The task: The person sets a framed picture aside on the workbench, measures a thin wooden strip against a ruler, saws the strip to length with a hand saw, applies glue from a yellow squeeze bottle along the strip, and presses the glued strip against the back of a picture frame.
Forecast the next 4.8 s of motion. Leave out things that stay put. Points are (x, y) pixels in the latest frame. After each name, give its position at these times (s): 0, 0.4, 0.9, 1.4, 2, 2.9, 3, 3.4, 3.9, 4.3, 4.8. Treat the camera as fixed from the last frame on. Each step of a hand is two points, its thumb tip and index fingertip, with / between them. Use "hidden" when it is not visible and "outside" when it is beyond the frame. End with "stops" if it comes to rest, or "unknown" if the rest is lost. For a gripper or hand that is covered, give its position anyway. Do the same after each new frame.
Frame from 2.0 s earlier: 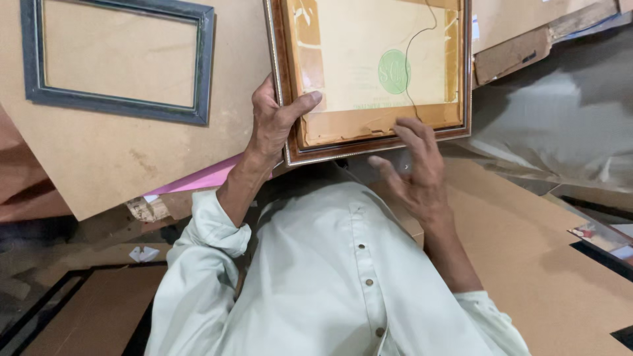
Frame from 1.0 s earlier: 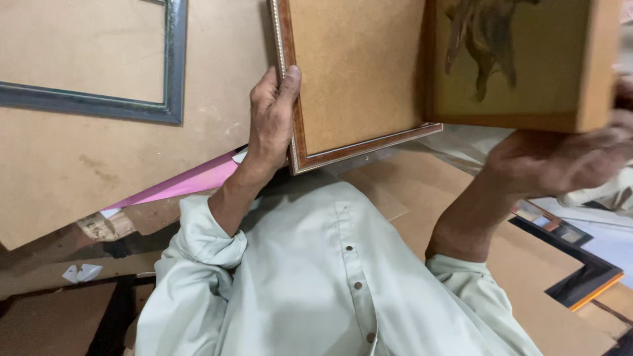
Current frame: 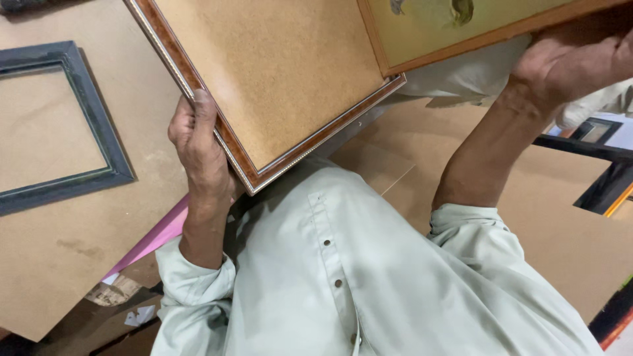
brown ornate picture frame: (265, 64) (255, 34) (275, 41) (280, 38) (273, 44) (293, 60) (268, 64) (268, 61) (384, 38) (407, 1) outside
bird painting with paper backing and wire: outside (335, 9) (287, 34) (290, 31) (290, 37) (305, 53) (279, 58) (280, 53) (394, 30) outside outside
left hand: (199, 94)/(218, 85) (200, 86)/(223, 79) (247, 98)/(233, 84) (260, 99)/(236, 73) (272, 124)/(250, 100) (282, 142)/(261, 122) (269, 150)/(248, 129) (264, 138)/(245, 114) (345, 54)/(330, 34) outside outside

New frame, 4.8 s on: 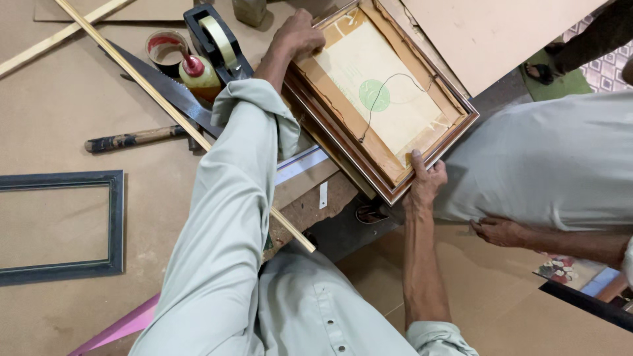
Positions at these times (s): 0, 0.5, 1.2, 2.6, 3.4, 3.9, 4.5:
brown ornate picture frame: (374, 94) (361, 107) (311, 200) stops
bird painting with paper backing and wire: (377, 87) (364, 102) (345, 143) stops
long thin wooden strip: (148, 91) (148, 91) (148, 91) (148, 91) (238, 142) (230, 143) (208, 216)
left hand: (321, 46)/(313, 37) (314, 43)/(315, 13) (361, 347)/(366, 319) (303, 297)/(307, 296) (243, 351)/(242, 314) outside unknown
right hand: (415, 155)/(423, 153) (396, 162)/(399, 162) (403, 200)/(410, 182) (335, 323)/(321, 293) (223, 210)/(219, 185) (199, 237)/(205, 223) (218, 293)/(214, 287)

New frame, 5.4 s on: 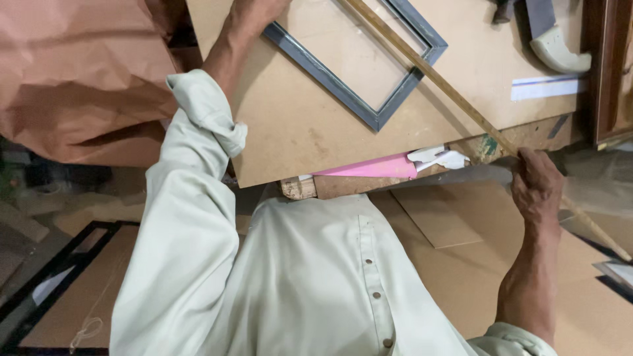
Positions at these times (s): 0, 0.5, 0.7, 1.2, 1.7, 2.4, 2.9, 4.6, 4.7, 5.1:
blue-grey picture frame: (346, 44) (346, 44) (346, 44) (346, 44) (346, 44) (335, 4) outside outside stops
long thin wooden strip: (470, 111) (480, 123) (480, 122) (484, 127) (454, 197) (439, 213) (395, 191) (446, 151) (439, 150) (429, 157)
hand saw with pale handle: (542, 22) (542, 22) (542, 22) (542, 22) (542, 22) (542, 22) (542, 22) hidden (471, 167) (445, 211)
right hand: (516, 162)/(518, 152) (509, 160)/(513, 152) (510, 162)/(514, 153) (513, 171)/(514, 159) (501, 62)/(510, 37) outside outside unknown

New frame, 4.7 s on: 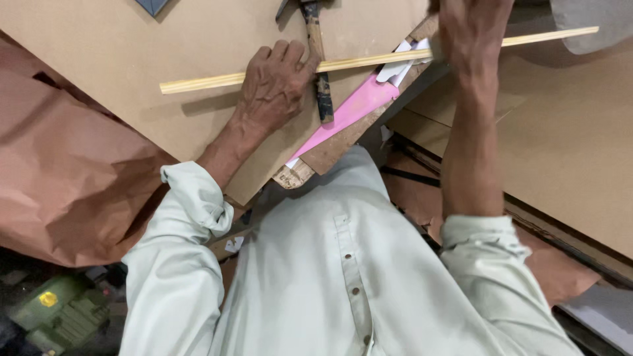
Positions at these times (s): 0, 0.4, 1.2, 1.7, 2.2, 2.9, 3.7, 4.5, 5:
long thin wooden strip: (381, 59) (378, 70) (420, 59) (358, 63) (352, 64) (387, 59) (385, 50) (407, 55) (419, 60)
hand saw with pale handle: (440, 44) (436, 127) (429, 159) (397, 177) (375, 152) (373, 108) (371, 150) (371, 110) (369, 120)
left hand: (302, 78)/(311, 58) (315, 85)/(320, 73) (337, 77)/(321, 76) (346, 71)/(327, 69) (345, 68)/(335, 64) (350, 69)/(334, 69) (355, 71)/(337, 73) (353, 62)/(340, 61) (352, 67)/(335, 66)
right hand: outside (403, 157)/(414, 156) (373, 207)/(389, 202) (374, 196)/(391, 191) (361, 164)/(375, 157) (360, 153)/(370, 149) (367, 177)/(379, 169) (362, 150)/(371, 149) (360, 167)/(370, 164)

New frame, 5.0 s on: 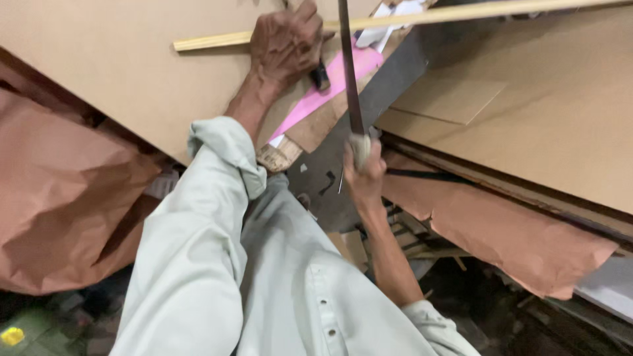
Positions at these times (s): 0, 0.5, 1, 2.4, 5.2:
long thin wooden strip: (396, 20) (376, 15) (396, 10) (368, 14) hidden
hand saw with pale handle: (350, 69) (354, 83) (348, 43) (339, 65) outside
left hand: (329, 35)/(312, 35) (329, 33)/(310, 33) (331, 28)/(316, 31) (332, 31)/(316, 36) (297, 118)/(308, 122)
right hand: (348, 144)/(358, 139) (352, 152)/(360, 144) (345, 126)/(358, 125) (342, 160)/(354, 152) outside

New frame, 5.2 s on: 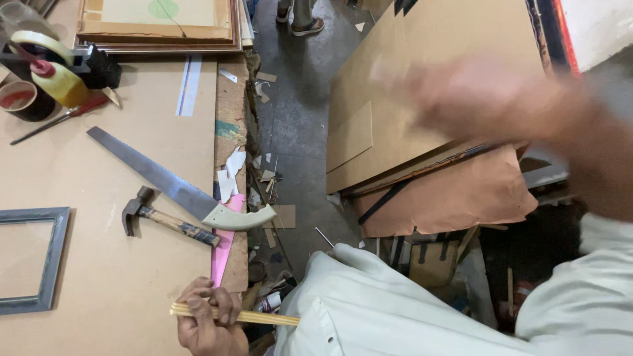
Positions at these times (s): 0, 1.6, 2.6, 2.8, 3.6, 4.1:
long thin wooden strip: hidden hidden (286, 222) (284, 214) (284, 175) (348, 153)
short wooden strip piece: (235, 315) (304, 283) outside outside (320, 334) (328, 208)
left hand: (188, 300)/(202, 292) (312, 292)/(300, 298) outside (311, 354)/(301, 352) (311, 328)/(305, 329) (334, 217)/(325, 209)
right hand: (430, 114)/(412, 68) (432, 92)/(417, 25) (318, 252)/(319, 253) (297, 246)/(295, 242) (311, 235)/(311, 228) (376, 211)/(368, 204)

